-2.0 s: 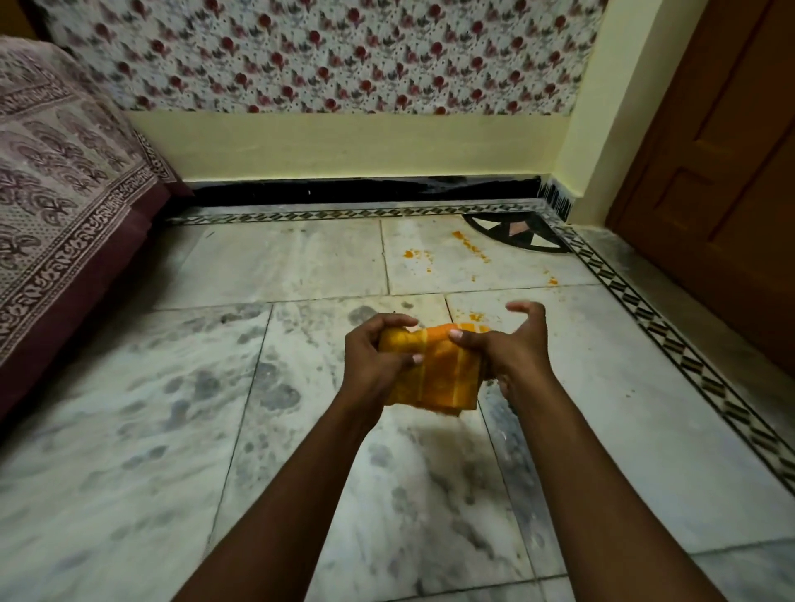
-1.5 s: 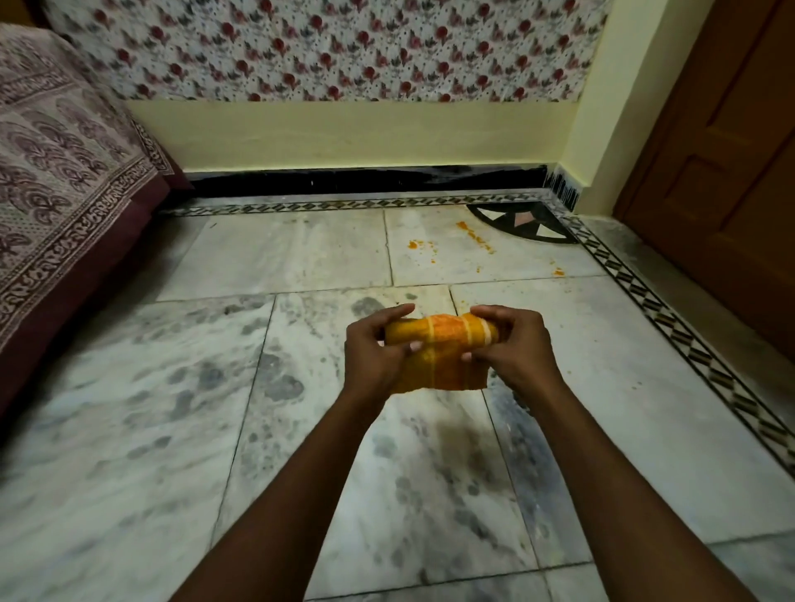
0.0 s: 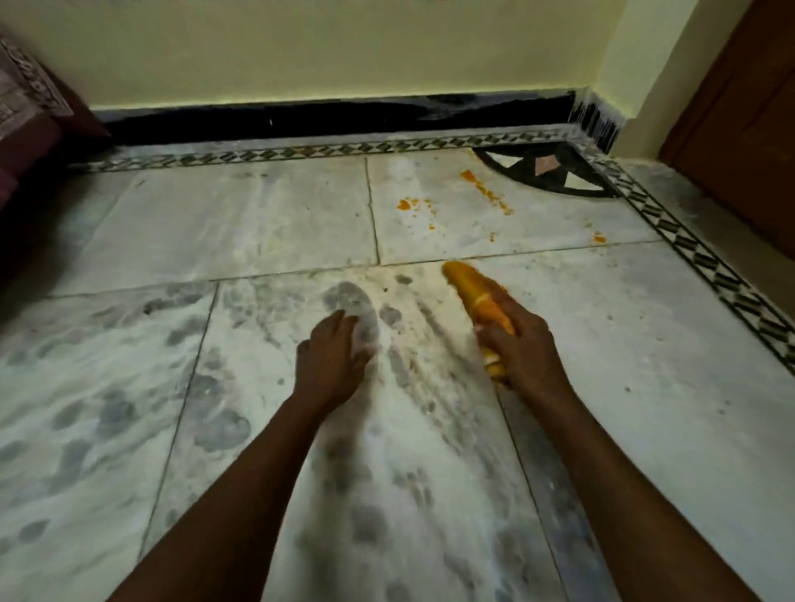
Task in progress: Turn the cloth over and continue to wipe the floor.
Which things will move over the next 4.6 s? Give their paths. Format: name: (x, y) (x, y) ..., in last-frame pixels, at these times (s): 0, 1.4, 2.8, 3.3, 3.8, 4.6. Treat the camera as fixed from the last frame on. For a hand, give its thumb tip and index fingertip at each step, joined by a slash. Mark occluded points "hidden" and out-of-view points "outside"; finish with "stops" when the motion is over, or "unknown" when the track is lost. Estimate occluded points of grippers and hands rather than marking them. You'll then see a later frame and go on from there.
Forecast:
orange cleaning cloth: (482, 310) (425, 274) (435, 218) (419, 197) (421, 190) (388, 205)
left hand: (371, 347)/(354, 320) (334, 341)/(317, 313) (348, 262)/(341, 239) stops
right hand: (476, 322)/(480, 295) (395, 288)/(404, 263) (406, 229)/(420, 209) (389, 206)/(401, 188) (391, 197)/(406, 183) (375, 225)/(374, 205)

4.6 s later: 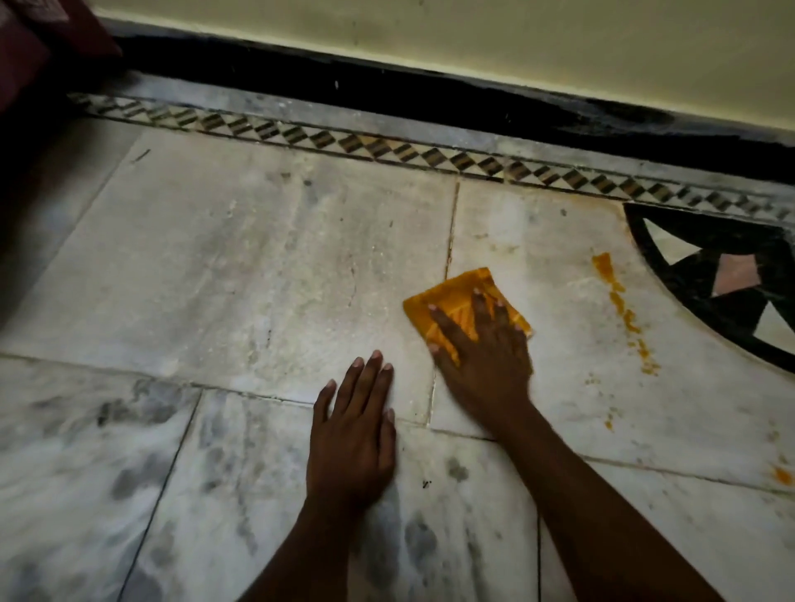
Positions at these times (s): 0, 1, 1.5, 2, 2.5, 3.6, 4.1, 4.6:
orange cleaning cloth: (467, 317) (507, 301) (499, 282) (468, 244) (404, 213) (517, 250) (607, 280) (606, 265)
left hand: (387, 414)/(386, 364) (404, 384)/(399, 350) (434, 325)/(425, 287) (432, 325)/(422, 287) (434, 325)/(423, 286) (436, 326)/(426, 288) (472, 346)/(459, 304) (506, 322)/(491, 281)
right hand: (440, 346)/(446, 306) (491, 331)/(486, 291) (486, 320)/(480, 282) (456, 278)/(447, 247) (389, 245)/(381, 215) (501, 277)/(501, 245) (586, 299)/(594, 267) (597, 296)/(594, 264)

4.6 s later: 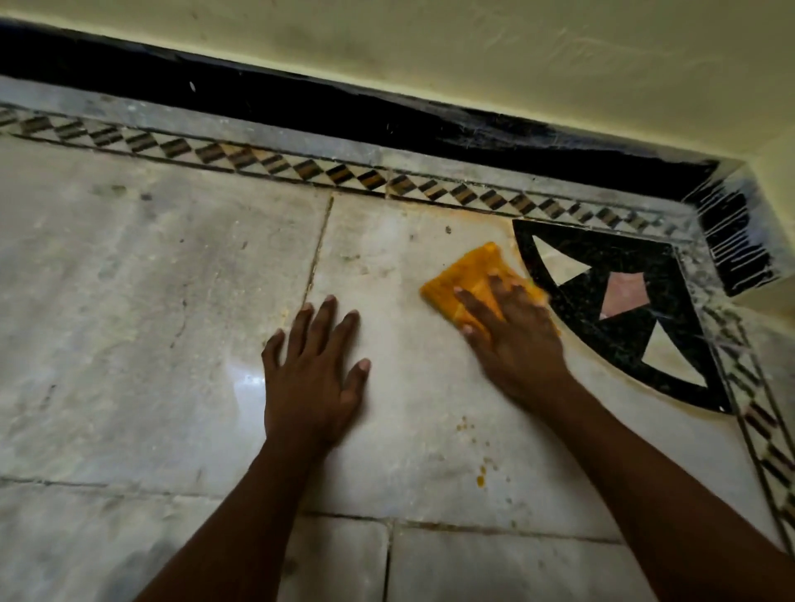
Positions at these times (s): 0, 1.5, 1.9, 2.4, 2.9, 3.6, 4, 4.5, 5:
orange cleaning cloth: (482, 289) (470, 287) (466, 246) (425, 226) (507, 238) (511, 290) (629, 312) (644, 324) (609, 339)
left hand: (363, 362)/(350, 311) (362, 361)/(349, 312) (364, 359)/(350, 310) (362, 360)/(350, 310) (361, 362)/(348, 314) (380, 388)/(371, 336) (397, 409)/(376, 346) stops
right hand: (472, 325)/(472, 287) (450, 318)/(452, 282) (436, 265)/(441, 235) (392, 241)/(403, 213) (460, 232)/(488, 215) (472, 305)/(478, 277) (589, 304)/(608, 291) (613, 330)/(627, 311) (582, 358)/(591, 335)

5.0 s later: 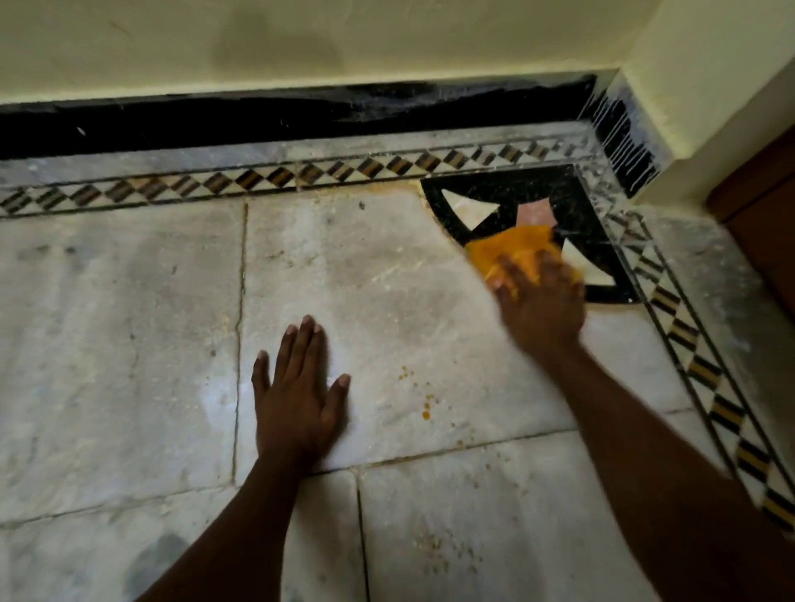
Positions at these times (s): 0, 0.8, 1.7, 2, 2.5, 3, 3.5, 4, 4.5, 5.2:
orange cleaning cloth: (522, 263) (502, 269) (518, 321) (414, 344) (507, 336) (577, 357) (544, 422) (478, 481) (502, 543) (633, 590)
left hand: (340, 376)/(315, 327) (341, 375)/(314, 328) (338, 377)/(316, 327) (339, 376)/(316, 327) (345, 393)/(331, 348) (356, 476)/(329, 421) (345, 535)/(326, 472) (345, 537)/(324, 475) (344, 528)/(322, 465) (375, 600)/(351, 505)
right hand: (502, 287)/(509, 264) (462, 266)/(480, 245) (481, 332)/(492, 302) (374, 371)/(386, 333) (464, 345)/(479, 313) (527, 349)/(551, 322) (494, 435)/(502, 390) (448, 519)/(440, 465) (473, 575)/(467, 515) (590, 584)/(598, 531)

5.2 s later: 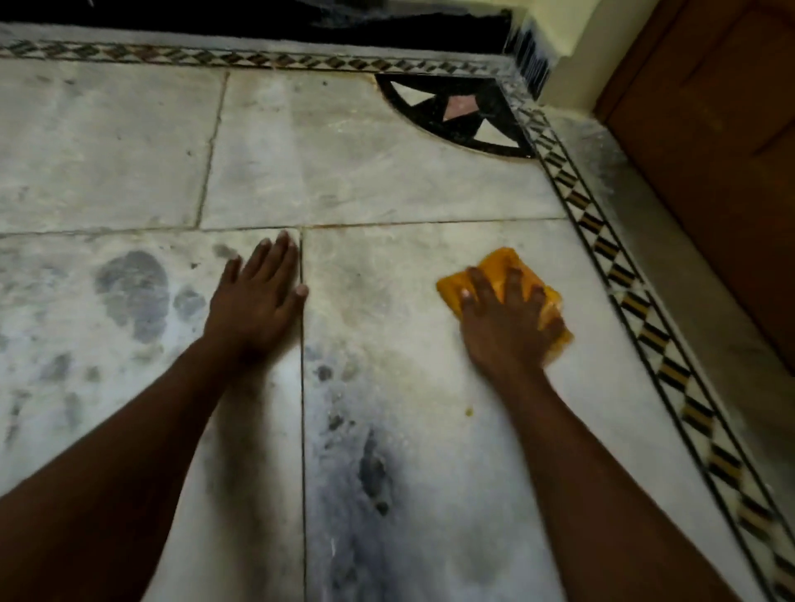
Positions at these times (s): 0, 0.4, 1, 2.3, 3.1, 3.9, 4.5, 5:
orange cleaning cloth: (503, 300) (467, 340) (464, 355) (563, 429) (533, 340) (482, 227) (523, 225) (510, 191)
left hand: (304, 286)/(293, 244) (297, 336)/(291, 289) (312, 383)/(294, 330) (402, 311)/(372, 270) (400, 301)/(382, 256) (399, 304)/(381, 259) (413, 204)/(398, 183) (407, 206)/(398, 175)
right hand: (471, 291)/(482, 269) (436, 344)/(447, 316) (408, 358)/(428, 322) (519, 441)/(530, 400) (497, 366)/(498, 328) (446, 234)/(453, 212) (485, 219)/(503, 203) (481, 189)/(493, 174)

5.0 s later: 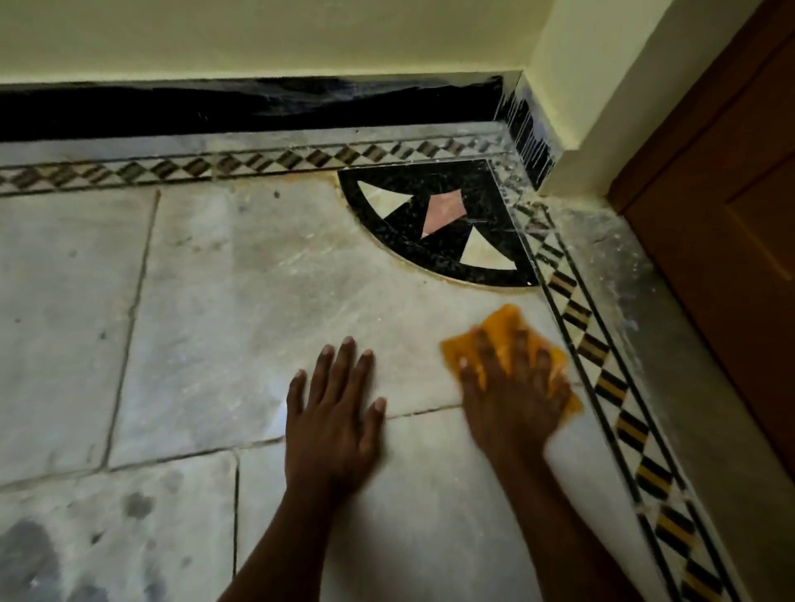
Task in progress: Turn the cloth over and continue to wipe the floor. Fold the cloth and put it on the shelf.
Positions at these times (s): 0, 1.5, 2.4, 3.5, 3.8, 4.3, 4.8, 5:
orange cleaning cloth: (509, 360) (495, 226) (435, 357) hidden hidden hidden hidden hidden
right hand: (471, 361)/(487, 328) (448, 218)/(475, 204) (417, 372)/(415, 339) unknown

